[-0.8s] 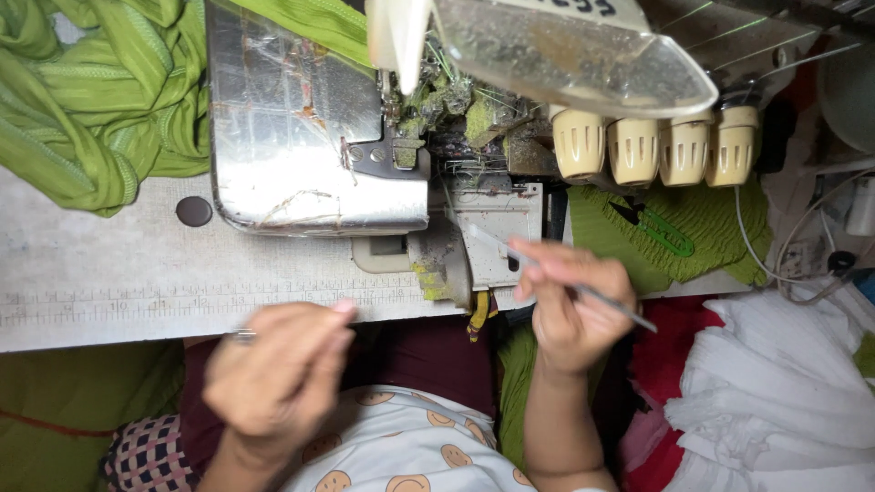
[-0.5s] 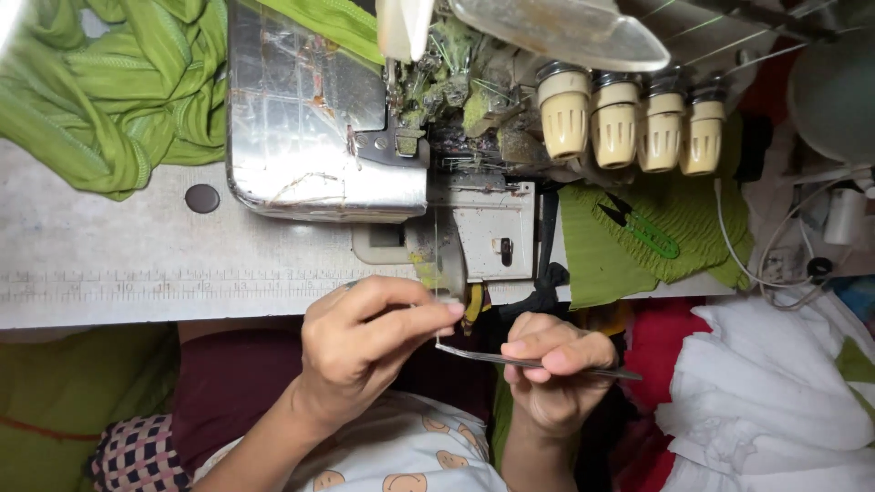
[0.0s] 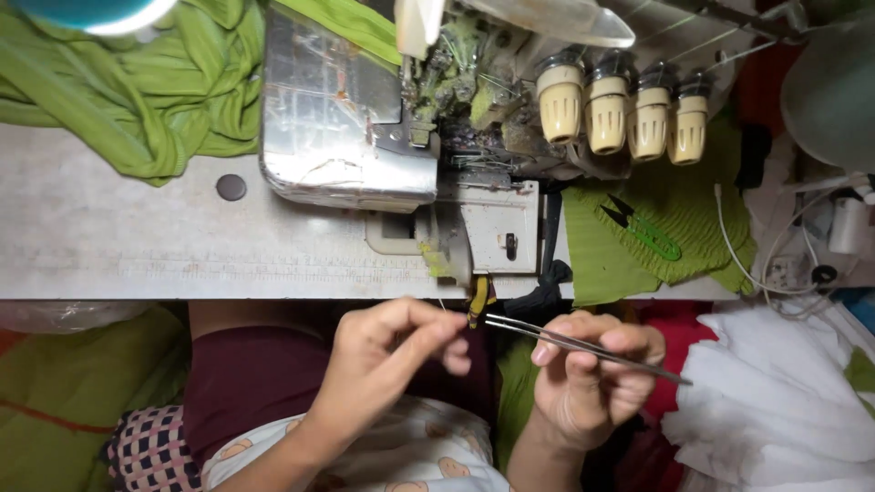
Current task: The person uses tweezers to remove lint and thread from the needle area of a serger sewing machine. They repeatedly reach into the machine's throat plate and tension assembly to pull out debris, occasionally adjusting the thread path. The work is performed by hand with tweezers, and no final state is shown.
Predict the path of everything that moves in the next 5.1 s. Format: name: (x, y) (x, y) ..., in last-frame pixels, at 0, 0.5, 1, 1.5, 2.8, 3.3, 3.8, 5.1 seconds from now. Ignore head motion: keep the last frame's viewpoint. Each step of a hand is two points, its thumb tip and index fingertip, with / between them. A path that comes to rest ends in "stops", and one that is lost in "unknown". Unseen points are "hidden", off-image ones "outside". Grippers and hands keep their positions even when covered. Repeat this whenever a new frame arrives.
metal tweezers: (588, 350) (554, 336) (544, 330) (535, 341) (511, 227) hidden hidden (498, 231)
blue lamp head: (96, 14) (96, 14) (96, 14) (96, 14) hidden (529, 89) (587, 46) (603, 122)
left hand: (452, 328)/(460, 332) (462, 303)/(471, 303) (442, 305)/(458, 255) (436, 281)/(437, 287) unknown
right hand: (576, 359)/(598, 349) (542, 335)/(563, 330) (535, 331)/(554, 326) (512, 339)/(539, 338) (486, 204)/(502, 212) (474, 193)/(505, 195) (469, 209)/(530, 196) (472, 205)/(479, 205)

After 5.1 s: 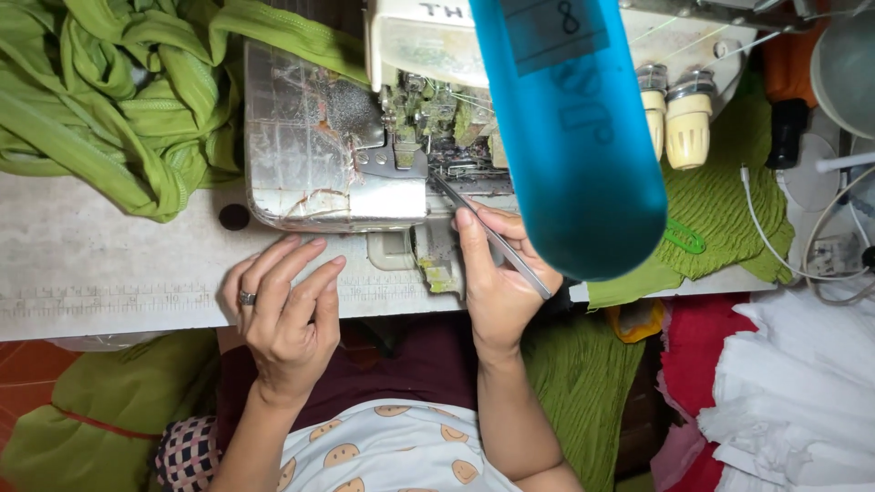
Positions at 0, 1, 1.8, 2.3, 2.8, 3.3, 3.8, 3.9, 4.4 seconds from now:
metal tweezers: (494, 236) (486, 229) (540, 308) hidden hidden hidden (552, 333) (540, 323) (527, 325)
thin pale green thread: hidden hidden hidden (484, 341) (481, 350) (440, 350) hidden hidden hidden
left hand: (322, 263)/(342, 261) (320, 264)/(340, 266) (393, 296)/(375, 260) (529, 489)/(538, 441) outside/(548, 489) (471, 422)/(486, 415) (424, 295)/(449, 285) stops
right hand: (465, 211)/(473, 210) (461, 202)/(469, 212) (509, 284)/(525, 290) (765, 146)/(753, 157) (702, 77)/(667, 93) (818, 141)/(752, 115) (544, 342)/(556, 319) (531, 329)/(544, 304) (510, 325)/(517, 304)

